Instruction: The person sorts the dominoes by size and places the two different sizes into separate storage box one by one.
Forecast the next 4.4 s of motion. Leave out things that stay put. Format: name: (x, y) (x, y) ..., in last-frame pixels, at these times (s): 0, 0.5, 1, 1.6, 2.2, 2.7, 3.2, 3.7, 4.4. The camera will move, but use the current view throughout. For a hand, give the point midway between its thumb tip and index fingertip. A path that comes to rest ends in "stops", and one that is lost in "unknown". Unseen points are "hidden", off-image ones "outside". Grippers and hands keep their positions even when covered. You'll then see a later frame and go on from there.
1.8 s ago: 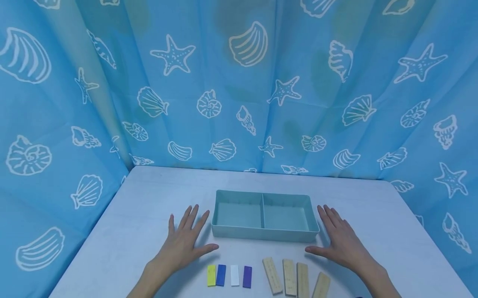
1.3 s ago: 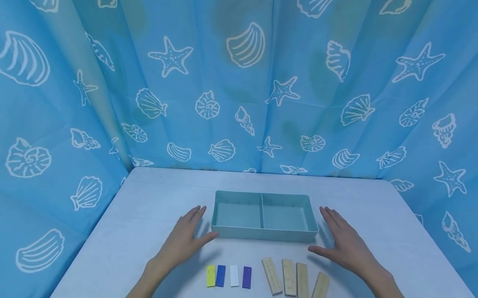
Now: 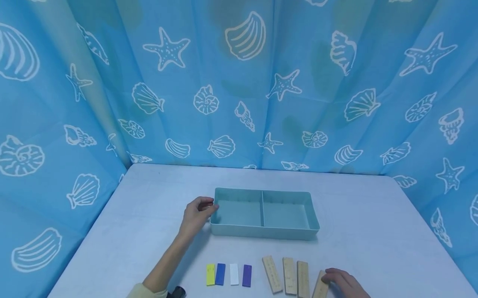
large wooden domino: (320, 286) (320, 286) (326, 283) (326, 244) (284, 208) (269, 213) stops
right hand: (319, 286) (317, 286) (323, 282) (320, 246) (284, 210) (270, 215) (266, 214) stops

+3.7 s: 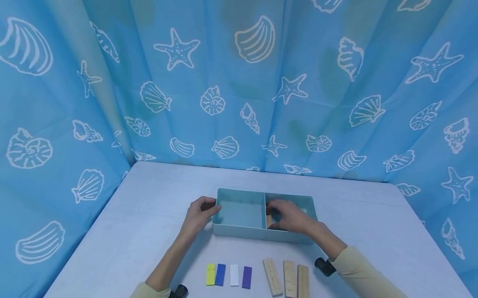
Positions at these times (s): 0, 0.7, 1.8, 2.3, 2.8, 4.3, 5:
large wooden domino: (303, 282) (303, 282) (303, 282) (303, 282) (303, 282) (314, 241) (285, 210)
right hand: (268, 216) (268, 217) (313, 254) (306, 273) (301, 278) (312, 244) (284, 213)

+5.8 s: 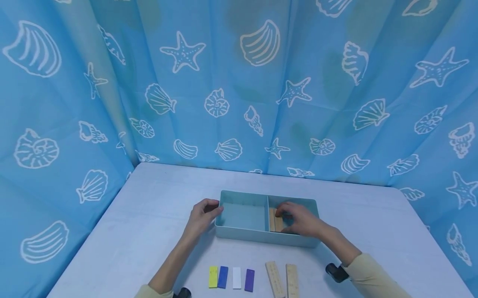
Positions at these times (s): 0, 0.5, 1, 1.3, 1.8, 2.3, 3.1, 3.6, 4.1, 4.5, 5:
large wooden domino: (292, 281) (292, 281) (292, 281) (292, 281) (292, 281) (292, 281) (292, 282) (292, 281) (295, 279) (309, 261) (316, 227)
right hand: (279, 219) (279, 220) (277, 219) (281, 215) (294, 226) (300, 257) (290, 277) (289, 279) (293, 277) (303, 259) (311, 229)

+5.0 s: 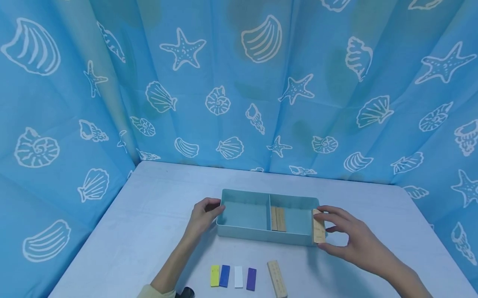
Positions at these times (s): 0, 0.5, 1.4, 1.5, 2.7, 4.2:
large wooden domino: (319, 226) (298, 212) (275, 217) stops
right hand: (313, 228) (295, 214) (275, 215) (274, 216) (273, 215) (277, 274)

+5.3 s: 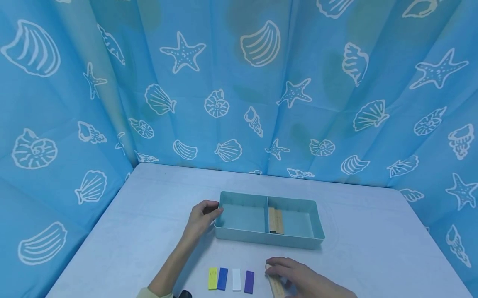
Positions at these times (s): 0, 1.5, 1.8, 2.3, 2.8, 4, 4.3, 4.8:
large wooden domino: (276, 282) (287, 217) (285, 217) (281, 220) stops
left hand: (225, 204) (225, 204) (225, 204) (225, 204) (225, 204) (225, 204) (225, 204) (225, 224)
right hand: (272, 283) (286, 215) (284, 216) (281, 220) (280, 220) (279, 220) (283, 214) (307, 195)

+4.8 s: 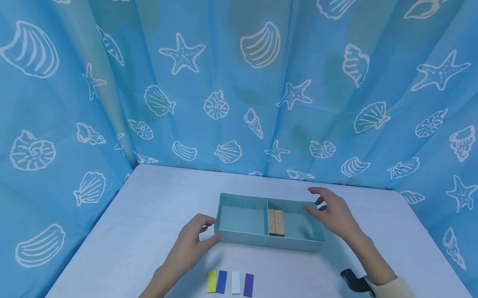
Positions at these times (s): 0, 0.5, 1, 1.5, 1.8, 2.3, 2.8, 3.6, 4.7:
small yellow domino: (212, 281) (212, 281) (212, 283) (212, 283) (211, 282) (221, 248) (249, 214) (262, 223) (262, 223)
left hand: (225, 226) (228, 272) (223, 279) (220, 283) (220, 281) (228, 250) (254, 217) (267, 219) (267, 220)
right hand: (307, 197) (316, 204) (318, 211) stops

